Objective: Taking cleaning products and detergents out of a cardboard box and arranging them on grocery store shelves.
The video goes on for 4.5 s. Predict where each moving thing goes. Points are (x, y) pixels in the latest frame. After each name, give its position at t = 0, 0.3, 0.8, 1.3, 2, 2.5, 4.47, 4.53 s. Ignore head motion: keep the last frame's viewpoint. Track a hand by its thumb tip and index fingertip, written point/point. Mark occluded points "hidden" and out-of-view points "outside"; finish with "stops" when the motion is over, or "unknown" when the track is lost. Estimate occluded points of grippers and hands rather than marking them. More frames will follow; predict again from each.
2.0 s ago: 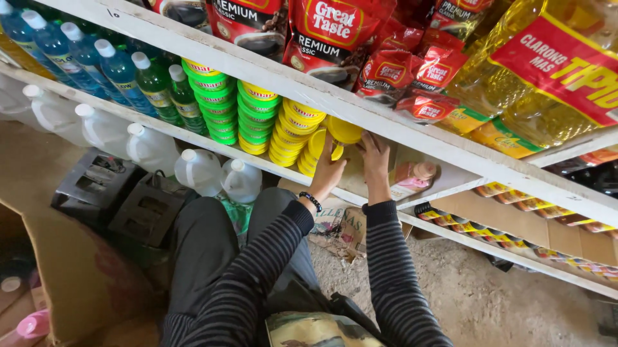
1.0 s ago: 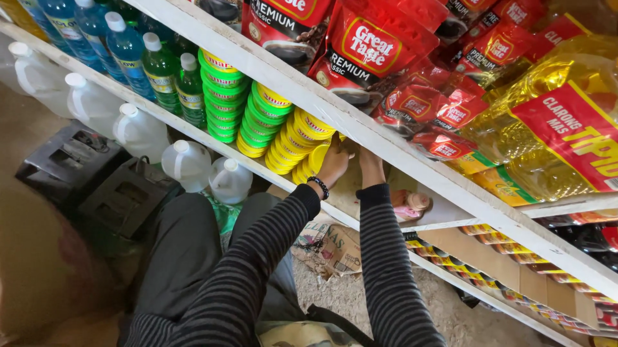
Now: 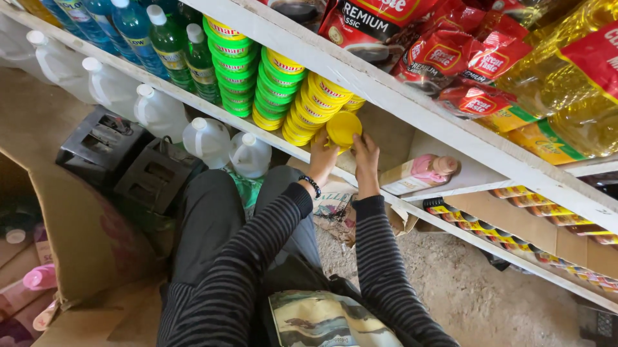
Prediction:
yellow dishwashing paste tub: (344, 130) (356, 126) (369, 101) hidden hidden hidden hidden hidden
yellow dishwashing paste tub: (309, 151) (309, 151) (309, 151) (309, 151) (336, 143) (341, 139) hidden hidden
left hand: (340, 143)/(334, 127) (351, 147)/(340, 124) (367, 128)/(351, 93) (371, 119)/(361, 92) (353, 155)/(343, 134) (338, 149)/(330, 131) (415, 107)/(407, 90) (414, 107)/(406, 90)
right hand: (358, 134)/(358, 130) (366, 138)/(371, 129) (397, 108)/(400, 96) (398, 95)/(391, 85) (404, 97)/(403, 88) (356, 140)/(359, 136) (442, 96)/(449, 84) (439, 99)/(447, 86)

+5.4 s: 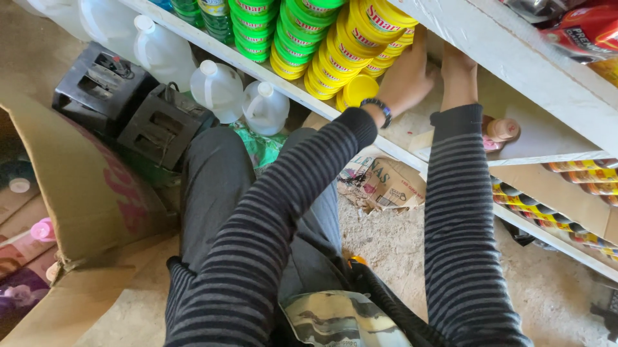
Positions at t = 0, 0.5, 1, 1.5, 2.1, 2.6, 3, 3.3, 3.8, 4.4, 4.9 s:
short stack of yellow paste tubs: (358, 93) (358, 93) (358, 93) (358, 93) (358, 93) (358, 93) (358, 93) (358, 93) (370, 125) (377, 109) (399, 106)
left hand: (431, 69)/(420, 27) (303, 177)/(282, 141) (259, 196)/(266, 180) (261, 209)/(267, 192) (236, 213)/(245, 195) (239, 194)/(246, 180) (237, 172)/(237, 157) (304, 144)/(302, 128) (328, 116)/(313, 108) (329, 115)/(324, 109) (337, 127)/(338, 117)
right hand: (461, 27)/(463, 13) (391, 166)/(399, 158) (358, 249)/(351, 248) (358, 237)/(355, 233) (347, 238)/(347, 238) (341, 251)/(340, 247) (339, 234)/(339, 230) (347, 172)/(345, 167) (354, 124)/(360, 117) (352, 112)/(354, 106) (365, 114)/(370, 108)

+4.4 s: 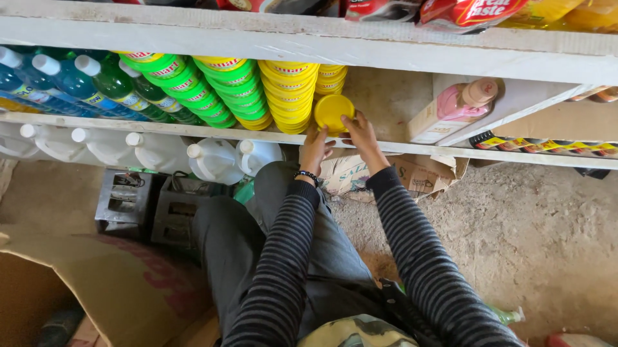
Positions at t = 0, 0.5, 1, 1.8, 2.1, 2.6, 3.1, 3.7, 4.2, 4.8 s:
short stack of yellow paste tubs: (334, 115) (349, 107) (375, 95) hidden hidden hidden hidden hidden hidden hidden
left hand: (323, 127)/(320, 123) (334, 134)/(335, 125) (333, 129)/(331, 119) (326, 143)/(323, 133) (323, 161)/(319, 155) (328, 180)/(334, 176) (313, 227)/(316, 212) (248, 307)/(242, 292) outside outside
right hand: (344, 117)/(346, 111) (356, 115)/(360, 107) (350, 113)/(353, 107) (326, 129)/(327, 122) (338, 127)/(338, 120) (346, 123)/(344, 119) (364, 121)/(362, 116) (339, 177)/(334, 170) (298, 219)/(296, 200) (297, 224)/(295, 205)

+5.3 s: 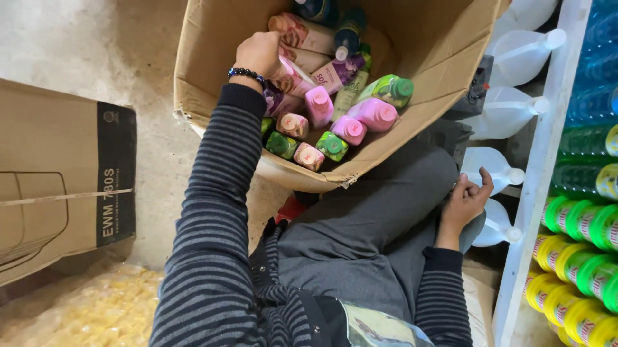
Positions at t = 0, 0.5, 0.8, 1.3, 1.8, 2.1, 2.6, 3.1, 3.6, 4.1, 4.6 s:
green bottle with green cap: (388, 92) (388, 92) (388, 92) (388, 92) (388, 92) (388, 92) (386, 74) (384, 52) (381, 24) outside outside
pale pink bottle with peach cap: (289, 76) (292, 77) (295, 78) (268, 70) (262, 58) (276, 54) stops
left hand: (273, 49)/(274, 46) (274, 58)/(275, 51) (282, 49)/(281, 46) (301, 64)/(301, 55) (308, 71)/(310, 67) (316, 71)/(318, 70) (370, 85)/(376, 67) (356, 87)/(360, 52) (372, 49)/(378, 3) (509, 22)/outside (585, 285)/outside
right hand: (465, 176)/(483, 170) (463, 185)/(490, 179) (466, 191)/(496, 189) (510, 162)/(546, 159) (372, 41)/(375, 17) (379, 66)/(381, 47) (383, 84)/(386, 72) (361, 74)/(361, 64) (379, 27)/outside outside outside

